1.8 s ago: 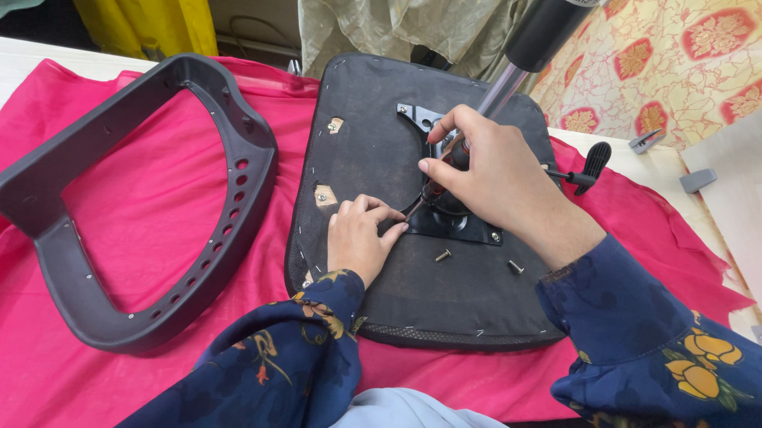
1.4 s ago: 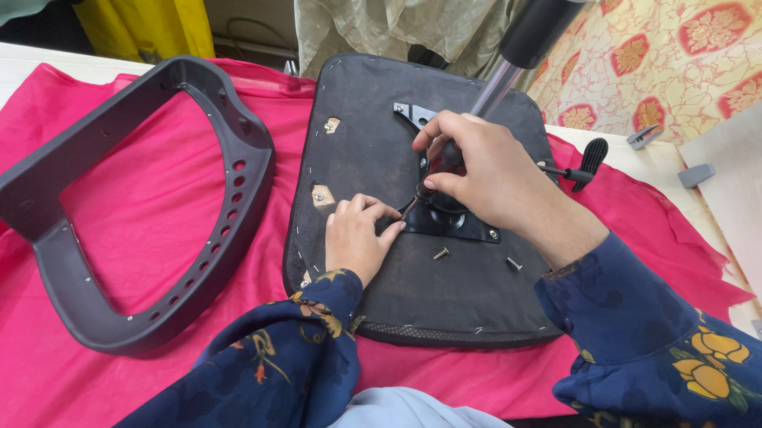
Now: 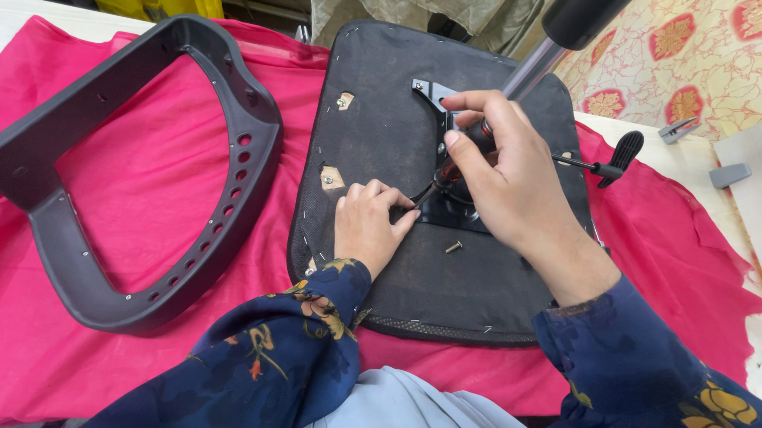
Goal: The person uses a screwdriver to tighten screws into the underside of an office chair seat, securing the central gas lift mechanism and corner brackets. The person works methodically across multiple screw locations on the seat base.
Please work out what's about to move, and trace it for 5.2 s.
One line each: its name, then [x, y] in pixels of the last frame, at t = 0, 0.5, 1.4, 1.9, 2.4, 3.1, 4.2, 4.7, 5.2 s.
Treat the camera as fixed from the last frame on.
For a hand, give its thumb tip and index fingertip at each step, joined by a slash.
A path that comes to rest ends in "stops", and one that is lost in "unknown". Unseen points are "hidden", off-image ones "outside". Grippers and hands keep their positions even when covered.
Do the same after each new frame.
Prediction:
right hand: [454, 138]/[450, 107] [463, 134]/[484, 109] [466, 129]/[482, 118] [473, 134]/[483, 117] [478, 133]/[476, 115] [467, 152]/[478, 140] [480, 134]/[489, 125] [472, 141]/[480, 130] [472, 139]/[478, 129]

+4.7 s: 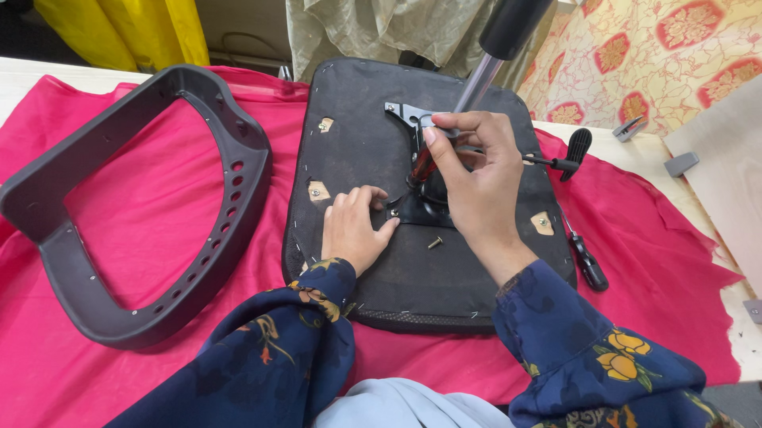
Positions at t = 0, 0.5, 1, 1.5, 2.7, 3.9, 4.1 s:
right hand: [431, 133]/[437, 123] [430, 130]/[434, 121] [432, 129]/[435, 125] [430, 130]/[436, 124] [434, 132]/[430, 120] [438, 134]/[435, 124] [446, 130]/[442, 118]

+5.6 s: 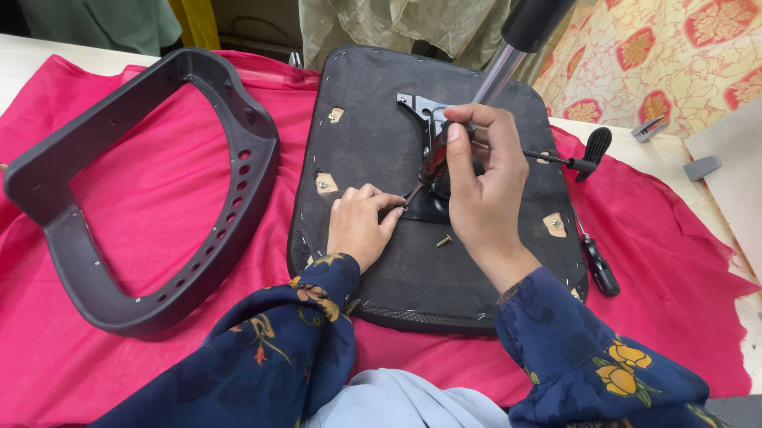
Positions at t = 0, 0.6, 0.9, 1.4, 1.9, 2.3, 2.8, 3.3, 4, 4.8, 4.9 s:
right hand: [457, 130]/[454, 118] [465, 128]/[468, 116] [473, 126]/[472, 110] [459, 132]/[458, 115] [437, 133]/[438, 123] [459, 129]/[453, 115] [466, 125]/[458, 107] [453, 133]/[453, 111] [459, 135]/[459, 116] [444, 137]/[443, 120] [431, 148]/[443, 132]

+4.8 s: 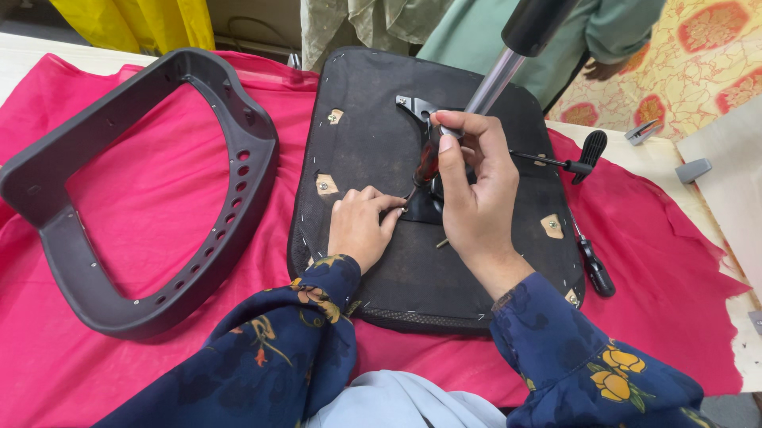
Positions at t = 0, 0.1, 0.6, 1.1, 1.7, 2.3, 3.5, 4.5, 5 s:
red and black screwdriver: [429, 159] [426, 166] [446, 156] [450, 156] [445, 155] [447, 154] [442, 158] [448, 159] [448, 155]
right hand: [443, 137]/[442, 120] [430, 148]/[441, 132] [474, 128]/[465, 112] [473, 128]/[467, 109] [468, 130]/[465, 111] [469, 131]/[468, 113] [463, 133]/[456, 117] [472, 132]/[471, 112] [471, 131]/[471, 113]

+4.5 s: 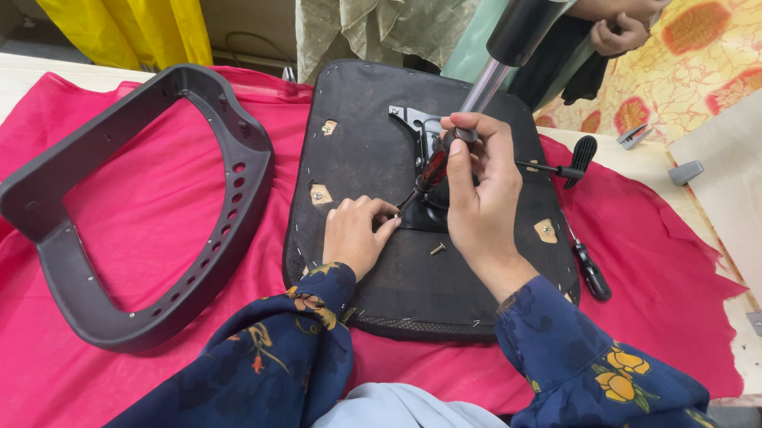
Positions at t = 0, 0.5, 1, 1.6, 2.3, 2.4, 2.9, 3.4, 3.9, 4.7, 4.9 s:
red and black screwdriver: [435, 166] [435, 162] [427, 166] [428, 167] [412, 166] [411, 166] [409, 165] [419, 163] [423, 159] [425, 157] [422, 165]
right hand: [457, 140]/[455, 121] [457, 140]/[455, 122] [444, 141]/[444, 131] [447, 141]/[450, 130] [427, 145]/[422, 129] [428, 143]/[420, 134] [425, 146]/[421, 126] [433, 143]/[437, 124] [442, 130]/[445, 111] [445, 126]/[439, 109] [434, 135]/[438, 124]

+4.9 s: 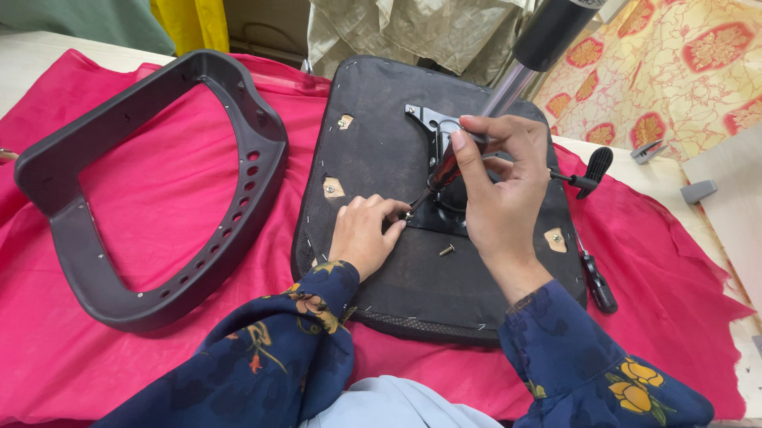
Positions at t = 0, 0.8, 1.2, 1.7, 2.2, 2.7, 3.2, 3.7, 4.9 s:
red and black screwdriver: [446, 168] [455, 164] [452, 166] [446, 170] [454, 167] [460, 160] stops
right hand: [461, 138]/[466, 127] [483, 136]/[485, 115] [469, 138]/[473, 124] [457, 142]/[468, 128] [474, 140]/[481, 123] [486, 134]/[488, 118] [483, 137]/[485, 116] stops

